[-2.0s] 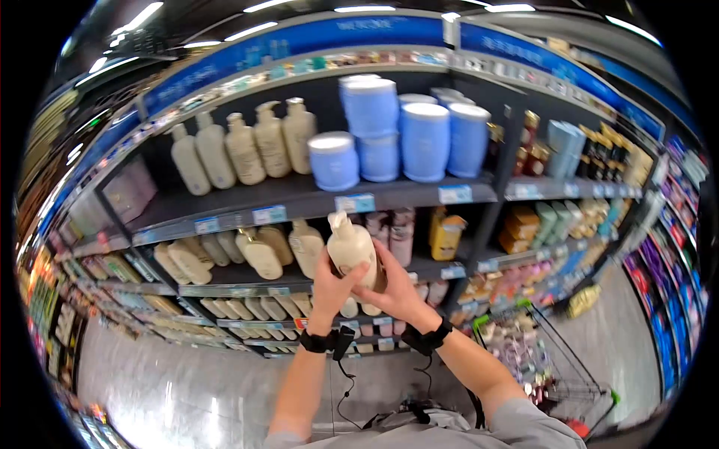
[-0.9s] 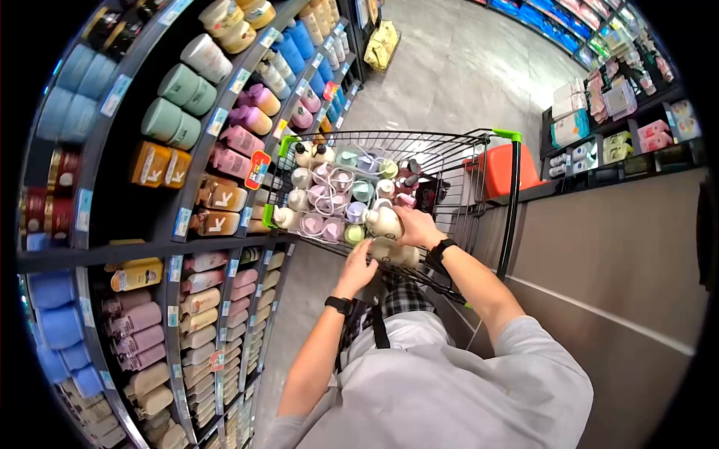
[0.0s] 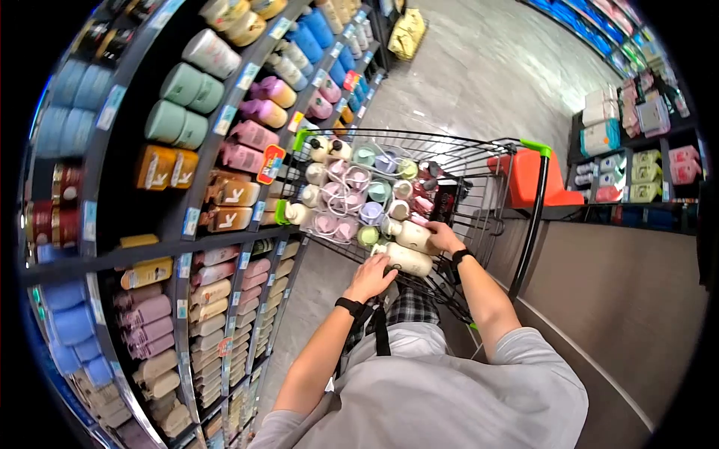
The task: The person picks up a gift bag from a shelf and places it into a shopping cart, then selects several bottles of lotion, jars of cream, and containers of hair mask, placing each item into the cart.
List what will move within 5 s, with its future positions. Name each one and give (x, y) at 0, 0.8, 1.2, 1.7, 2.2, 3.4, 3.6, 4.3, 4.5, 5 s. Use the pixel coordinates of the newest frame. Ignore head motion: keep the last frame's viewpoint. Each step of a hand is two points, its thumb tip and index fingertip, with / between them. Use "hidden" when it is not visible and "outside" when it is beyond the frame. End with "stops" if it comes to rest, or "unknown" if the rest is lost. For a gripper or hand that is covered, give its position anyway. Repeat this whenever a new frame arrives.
small blue jar with white lid: (97, 367) (97, 367) (97, 367) (97, 367) (96, 368) (163, 346) (218, 324) (416, 207) (429, 204) (429, 210)
left hand: (394, 269)/(388, 254) (315, 310)/(314, 296) (228, 330)/(220, 320) (107, 380)/(100, 383) (94, 366)/(96, 378) (178, 354)/(154, 327) (234, 336)/(210, 302) (410, 227)/(390, 205) (418, 239)/(410, 215) (419, 246)/(414, 227)
right hand: (428, 235)/(423, 222) (392, 265)/(390, 255) (217, 312)/(211, 306) (99, 374)/(89, 360) (102, 375)/(92, 369) (177, 368)/(151, 324) (227, 337)/(224, 289) (420, 228)/(427, 186) (433, 224)/(436, 185) (439, 226)/(434, 192)

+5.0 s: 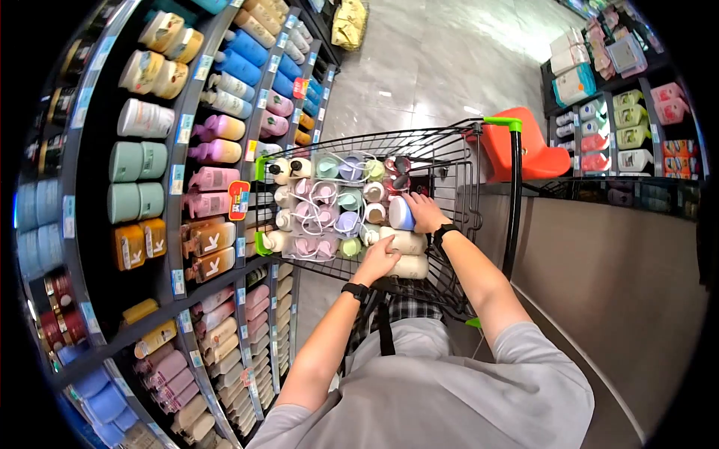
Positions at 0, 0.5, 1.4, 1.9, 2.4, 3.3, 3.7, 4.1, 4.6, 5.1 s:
small blue jar with white lid: (106, 427) (106, 427) (106, 427) (107, 428) outside (222, 339) (347, 219) (404, 177) (406, 179) (411, 179)
left hand: (398, 252)/(391, 233) (353, 286)/(346, 270) (153, 434)/(146, 431) (114, 438)/(114, 437) outside (248, 355)/(218, 339) (361, 255)/(337, 225) (408, 219)/(384, 188) (405, 226)/(395, 198) (366, 254)/(360, 233)
right hand: (418, 224)/(404, 191) (403, 203)/(400, 188) (148, 430)/(136, 424) (120, 435)/(101, 426) outside/(117, 448) (240, 364)/(209, 323) (355, 247)/(350, 189) (411, 196)/(408, 154) (421, 185)/(413, 163) (415, 203)/(414, 189)

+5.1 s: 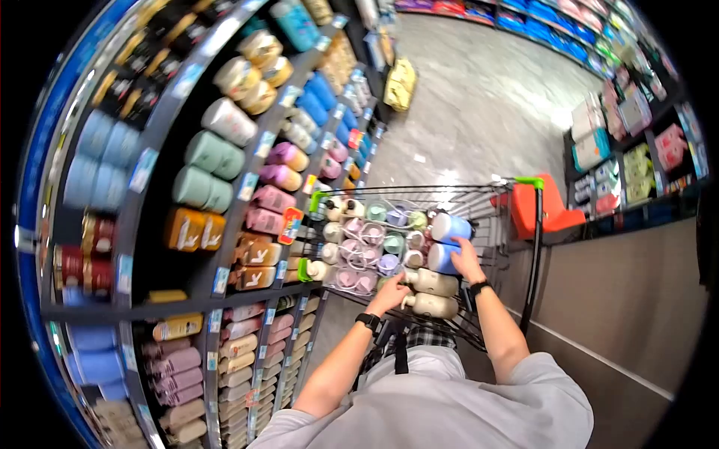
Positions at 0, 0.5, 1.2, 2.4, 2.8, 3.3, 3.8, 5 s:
large blue jar with white lid: (95, 364) (95, 364) (97, 365) (130, 396) (240, 335) (358, 266) (364, 282) (387, 277)
left hand: (407, 287)/(402, 270) (267, 323)/(254, 303) (96, 379)/(88, 396) (137, 422)/(123, 410) (236, 370)/(214, 345) (350, 289)/(341, 273) (363, 291)/(359, 291) (369, 327)/(372, 303)
right hand: (454, 248)/(453, 235) (280, 298)/(272, 289) (114, 379)/(99, 361) (150, 426)/(116, 417) (242, 381)/(227, 334) (352, 301)/(358, 248) (369, 295)/(366, 260) (431, 292)/(437, 284)

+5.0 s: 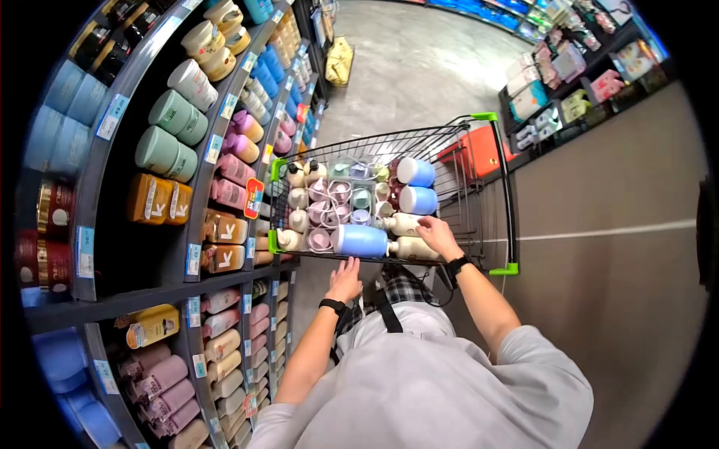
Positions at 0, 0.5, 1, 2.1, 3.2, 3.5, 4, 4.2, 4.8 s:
wire shopping cart with green corners: (388, 202) (390, 199) (396, 183) (390, 124) (402, 92) (404, 85) stops
left hand: (359, 282)/(356, 256) (364, 289)/(357, 255) (366, 272)/(357, 238) (370, 189)/(366, 162) (380, 130)/(373, 115) (368, 126)/(354, 117) (300, 144)/(286, 138) (256, 156)/(240, 148) (67, 304)/(55, 314)
right hand: (418, 224)/(420, 218) (433, 263)/(444, 262) (435, 244)/(447, 245) (437, 169)/(449, 172) (438, 114)/(448, 120) (434, 114)/(441, 112) (306, 92)/(306, 93) (251, 111)/(250, 114) (45, 256)/(44, 257)

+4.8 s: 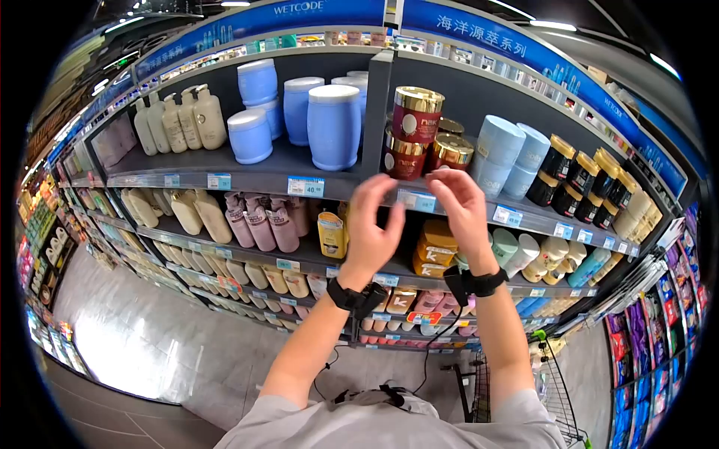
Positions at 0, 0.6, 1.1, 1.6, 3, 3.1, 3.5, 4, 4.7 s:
large blue jar with white lid: (334, 127) (332, 120) (289, 129) (488, 260) (538, 392) (538, 392) (533, 392) stops
left hand: (399, 200)/(391, 178) (347, 134)/(306, 114) (330, 164)/(265, 124) (492, 304)/(482, 243) (523, 403)/(533, 389) (520, 404)/(531, 390) (519, 406)/(529, 393) (516, 396)/(522, 382) (489, 361)/(491, 345)
right hand: (436, 181)/(432, 172) (331, 135)/(357, 128) (327, 202)/(346, 143) (471, 298)/(531, 262) (531, 400)/(547, 387) (531, 399)/(547, 386) (525, 401)/(542, 387) (525, 404)/(539, 398) (520, 362)/(526, 356)

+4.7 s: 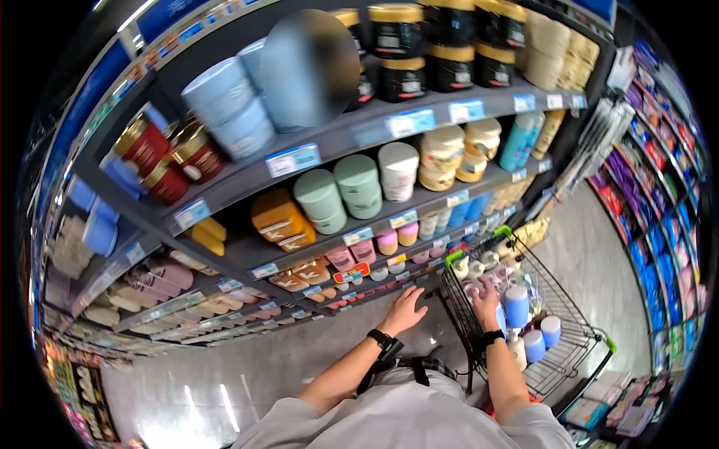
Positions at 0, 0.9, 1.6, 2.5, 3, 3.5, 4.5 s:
red jar with gold lid: (142, 144) (134, 150) (122, 177) (552, 298) (562, 308) (559, 301) (542, 313)
left hand: (425, 306)/(421, 285) (150, 176)/(128, 170) (163, 190)/(112, 195) (517, 317)/(527, 281) (534, 320)/(543, 301) (526, 321)/(528, 307) (439, 292)/(440, 277)
right hand: (473, 287)/(480, 277) (150, 194)/(150, 141) (147, 201)/(136, 149) (522, 303)/(553, 299) (539, 313)/(543, 315) (535, 317)/(550, 303) (444, 285)/(451, 270)

